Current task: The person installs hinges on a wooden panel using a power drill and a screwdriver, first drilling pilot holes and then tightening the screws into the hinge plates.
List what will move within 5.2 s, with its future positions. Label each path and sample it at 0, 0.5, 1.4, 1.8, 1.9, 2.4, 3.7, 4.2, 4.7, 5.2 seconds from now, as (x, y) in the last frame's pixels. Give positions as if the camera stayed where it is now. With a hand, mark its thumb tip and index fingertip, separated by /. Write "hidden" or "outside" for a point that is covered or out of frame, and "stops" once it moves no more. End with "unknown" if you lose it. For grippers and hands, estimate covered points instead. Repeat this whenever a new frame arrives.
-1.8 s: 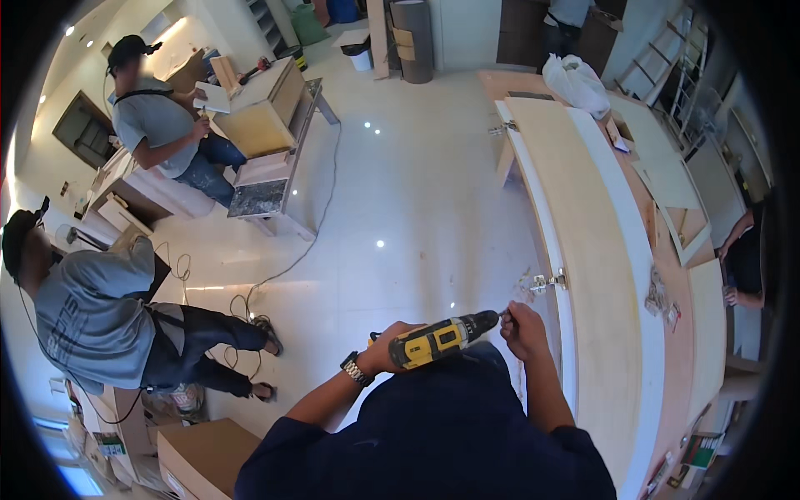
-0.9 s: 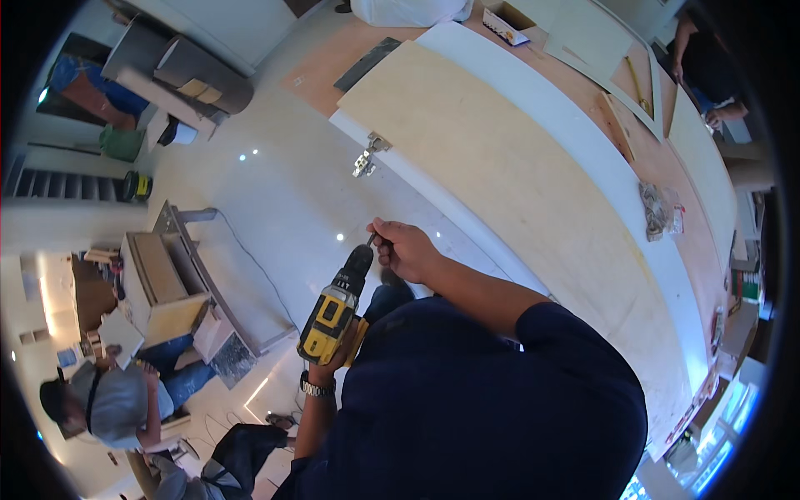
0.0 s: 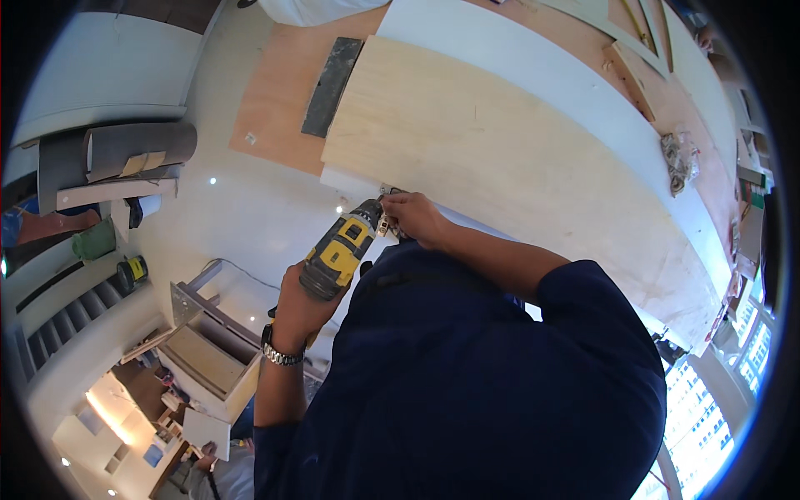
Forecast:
yellow and black cordless drill: (341, 250) (335, 235) (337, 238) (333, 239) (334, 239) (333, 241) (342, 247) (348, 249) (343, 241) (337, 230)
left hand: (351, 280)/(341, 266) (348, 262)/(339, 248) (351, 264)/(340, 251) (349, 265)/(339, 251) (350, 266)/(341, 252) (348, 270)/(342, 253) (354, 276)/(349, 262) (361, 276)/(356, 262) (357, 268)/(352, 250) (352, 257)/(347, 242)
right hand: (382, 202)/(381, 215) (380, 203)/(378, 217) (379, 208)/(379, 222) (376, 208)/(377, 225) (376, 208)/(376, 225) (476, 67)/(481, 71) (477, 66)/(488, 83) (478, 67)/(487, 82) (478, 67)/(487, 83) (476, 65)/(482, 76)

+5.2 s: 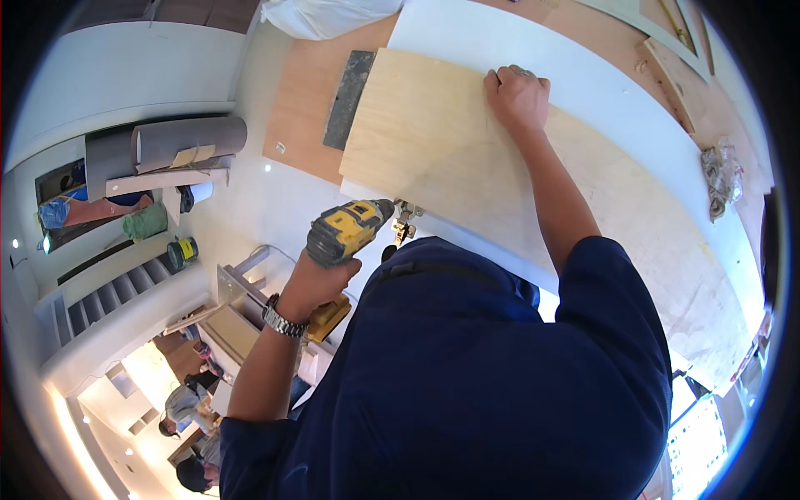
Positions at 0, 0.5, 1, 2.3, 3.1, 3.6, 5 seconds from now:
yellow and black cordless drill: (345, 231) (329, 267) (342, 282) (342, 284) (379, 287) (376, 276) (363, 262)
left hand: (356, 259)/(355, 244) (345, 295)/(341, 288) (353, 308)/(352, 284) (353, 307)/(347, 297) (372, 310)/(361, 285) (371, 301)/(365, 276) (370, 293)/(369, 272)
right hand: (496, 75)/(503, 87) (460, 193)/(452, 188) (422, 199)/(419, 205) (409, 211)/(405, 208) (420, 242)/(414, 225) (428, 245)/(424, 224) (503, 105)/(515, 95)

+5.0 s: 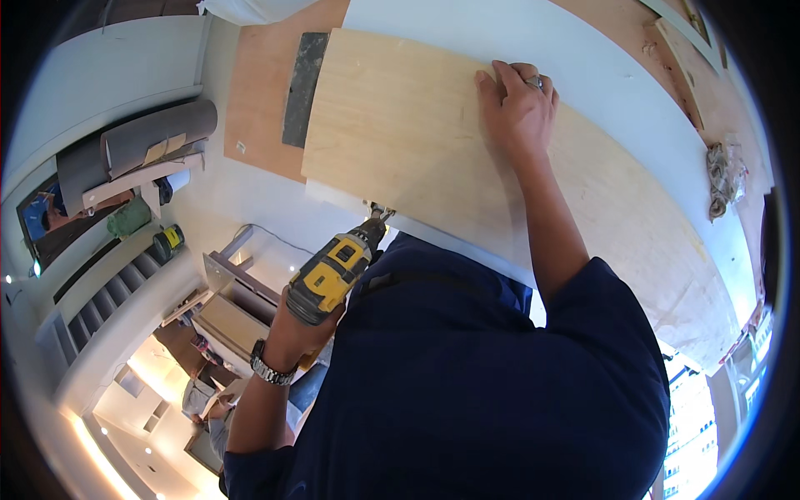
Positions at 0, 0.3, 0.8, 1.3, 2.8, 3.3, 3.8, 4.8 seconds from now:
yellow and black cordless drill: (332, 272) (337, 271) (341, 275) (344, 274) (302, 313) (309, 320) (335, 331) (568, 448)
left hand: (343, 304)/(340, 282) (344, 307)/(341, 290) (345, 314)/(344, 297) (347, 315)/(345, 297) (333, 295)/(331, 283) (341, 307)/(335, 300) (359, 311)/(355, 307) (563, 396)/(569, 387)
right hand: (483, 81)/(498, 67) (485, 81)/(498, 73) (481, 81)/(496, 72) (481, 83)/(496, 72) (465, 102)/(489, 67) (401, 198)/(417, 152) (408, 200)/(419, 163) (554, 373)/(551, 368)

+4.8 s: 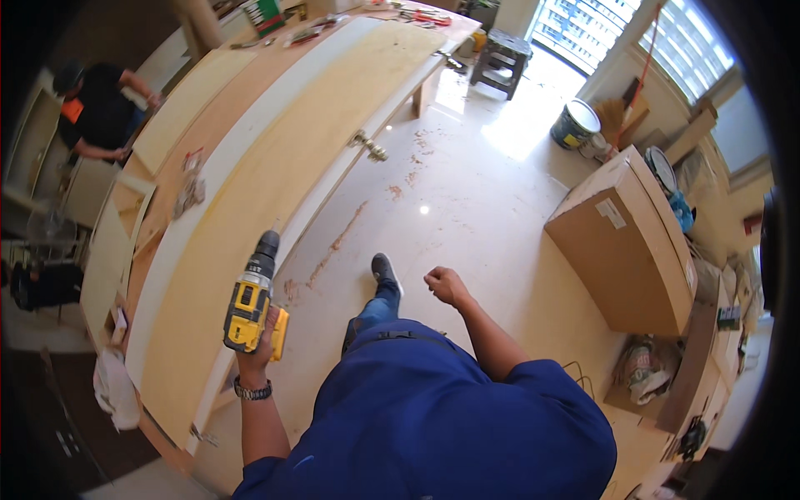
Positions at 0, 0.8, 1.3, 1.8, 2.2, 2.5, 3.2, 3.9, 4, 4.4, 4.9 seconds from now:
yellow and black cordless drill: (251, 307) (283, 102) (281, 109) (285, 100) (285, 100) (283, 101) (281, 109) (332, 61) (337, 64) (373, 74) (388, 135)
small metal screw: hidden hidden hidden hidden hidden hidden hidden (354, 76) (354, 76) (359, 90) (359, 136)
left hand: (277, 312)/(269, 306) (300, 116)/(296, 117) (292, 137)/(284, 139) (364, 189)/(350, 188) (380, 193)/(374, 194) (311, 145)/(283, 150) (289, 136)/(279, 140) (340, 119)/(341, 119) (350, 122)/(347, 122) (396, 118)/(376, 126) (415, 166)/(395, 174)
right hand: (426, 276)/(429, 279) (522, 264)/(521, 269) (441, 90)/(444, 91) (391, 56)/(391, 53) (393, 50)/(393, 52) (407, 42)/(404, 40) (388, 62)/(388, 62) (358, 75)/(358, 77) (356, 75)/(356, 77) (355, 82)/(359, 84) (352, 132)/(358, 133)

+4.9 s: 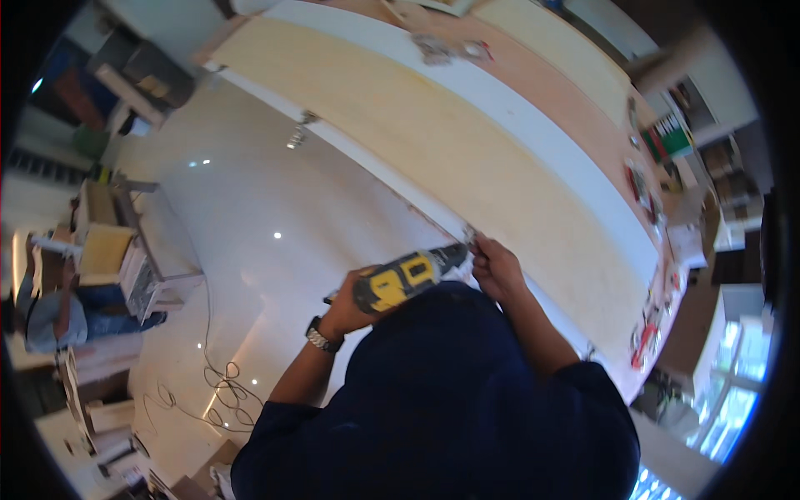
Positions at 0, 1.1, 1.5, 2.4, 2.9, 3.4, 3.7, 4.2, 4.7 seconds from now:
yellow and black cordless drill: (404, 280) (421, 264) (447, 253) (462, 218) (465, 218) (467, 218) (464, 222) (462, 223) (463, 237)
small metal screw: (474, 244) (445, 242) (444, 247) (447, 240) hidden hidden hidden hidden hidden
left hand: (402, 306)/(398, 281) (408, 311)/(405, 282) (423, 303)/(414, 278) (434, 275)/(424, 263) unknown
right hand: (480, 236)/(477, 243) (450, 235)/(445, 239) (449, 245)/(443, 248) (455, 245)/(444, 251) (521, 168)/(515, 174) (529, 163)/(533, 169) (525, 163)/(531, 175) stops

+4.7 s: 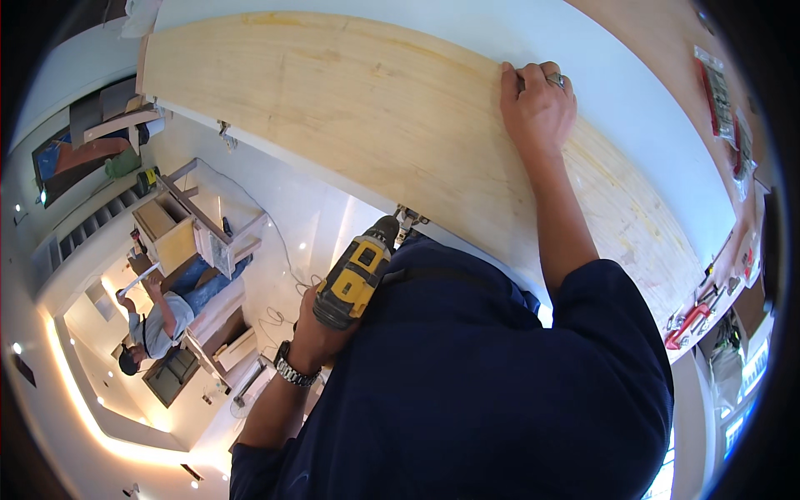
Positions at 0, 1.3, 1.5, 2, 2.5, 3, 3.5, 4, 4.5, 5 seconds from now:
yellow and black cordless drill: (355, 276) (355, 272) (350, 266) (334, 233) (356, 283) (343, 293) (338, 299) (357, 289) (375, 298) (381, 294)
small metal screw: hidden hidden hidden hidden hidden (400, 224) (415, 236) (431, 248) (431, 222) (425, 222)
left hand: (364, 306)/(362, 288) (363, 301)/(361, 284) (364, 297)/(362, 275) (351, 274)/(349, 257) (359, 306)/(359, 289) (348, 313)/(348, 299) (344, 317)/(344, 299) (359, 311)/(360, 299) (378, 324)/(375, 298) (389, 325)/(381, 294)
right hand: (512, 69)/(525, 85) (515, 75)/(525, 89) (516, 74)/(526, 88) (536, 75)/(537, 73) (428, 224)/(430, 221) (401, 231)/(403, 222) (409, 229)/(417, 228) (434, 244)/(430, 245) (437, 217)/(434, 226) (430, 223)/(421, 228)

